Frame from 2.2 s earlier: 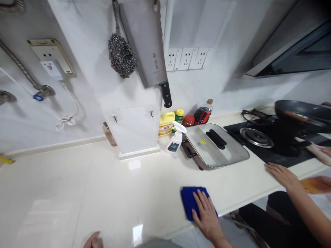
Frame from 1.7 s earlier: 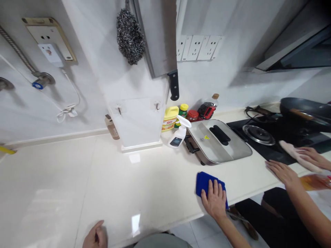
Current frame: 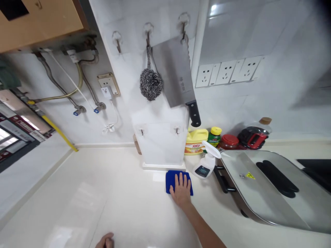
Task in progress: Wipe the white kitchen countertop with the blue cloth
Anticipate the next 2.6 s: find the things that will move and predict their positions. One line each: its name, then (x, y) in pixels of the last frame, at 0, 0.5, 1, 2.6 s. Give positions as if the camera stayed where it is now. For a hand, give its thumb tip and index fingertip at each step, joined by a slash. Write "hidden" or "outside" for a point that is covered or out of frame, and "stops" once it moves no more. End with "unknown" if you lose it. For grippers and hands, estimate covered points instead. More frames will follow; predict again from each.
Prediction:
blue cloth: (178, 183) (163, 202) (166, 203) (132, 196)
right hand: (173, 186)/(177, 175) (169, 211)/(170, 198) (187, 242)/(184, 226) (186, 238)/(183, 223)

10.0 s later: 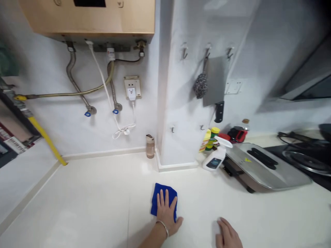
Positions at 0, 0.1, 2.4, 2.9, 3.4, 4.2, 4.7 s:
blue cloth: (164, 200) (169, 205) (170, 214) (163, 213) (165, 215) (185, 218) (183, 211)
left hand: (183, 221)/(176, 197) (189, 230)/(181, 202) (160, 217)/(166, 218) unknown
right hand: (219, 233)/(218, 222) (219, 233)/(218, 221) (167, 227)/(165, 226) (178, 205)/(176, 194) (188, 210)/(184, 205) (174, 224)/(173, 205) (204, 201)/(206, 196)

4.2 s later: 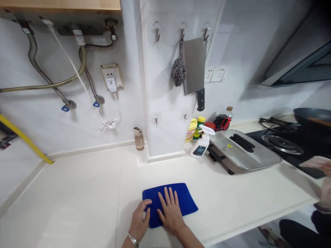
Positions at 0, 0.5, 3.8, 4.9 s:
blue cloth: (170, 203) (169, 197) (126, 158) hidden
left hand: (149, 208)/(152, 202) (149, 197)/(149, 187) (137, 160)/(133, 152) unknown
right hand: (160, 209)/(159, 193) (189, 187)/(190, 182) unknown

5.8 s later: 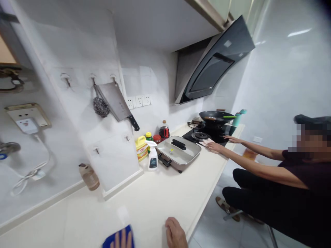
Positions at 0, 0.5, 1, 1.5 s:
blue cloth: hidden (146, 238) (147, 241) (156, 224)
right hand: (171, 228)/(165, 227) (170, 228)/(166, 229) (156, 225)/(158, 222) (153, 215)/(156, 207)

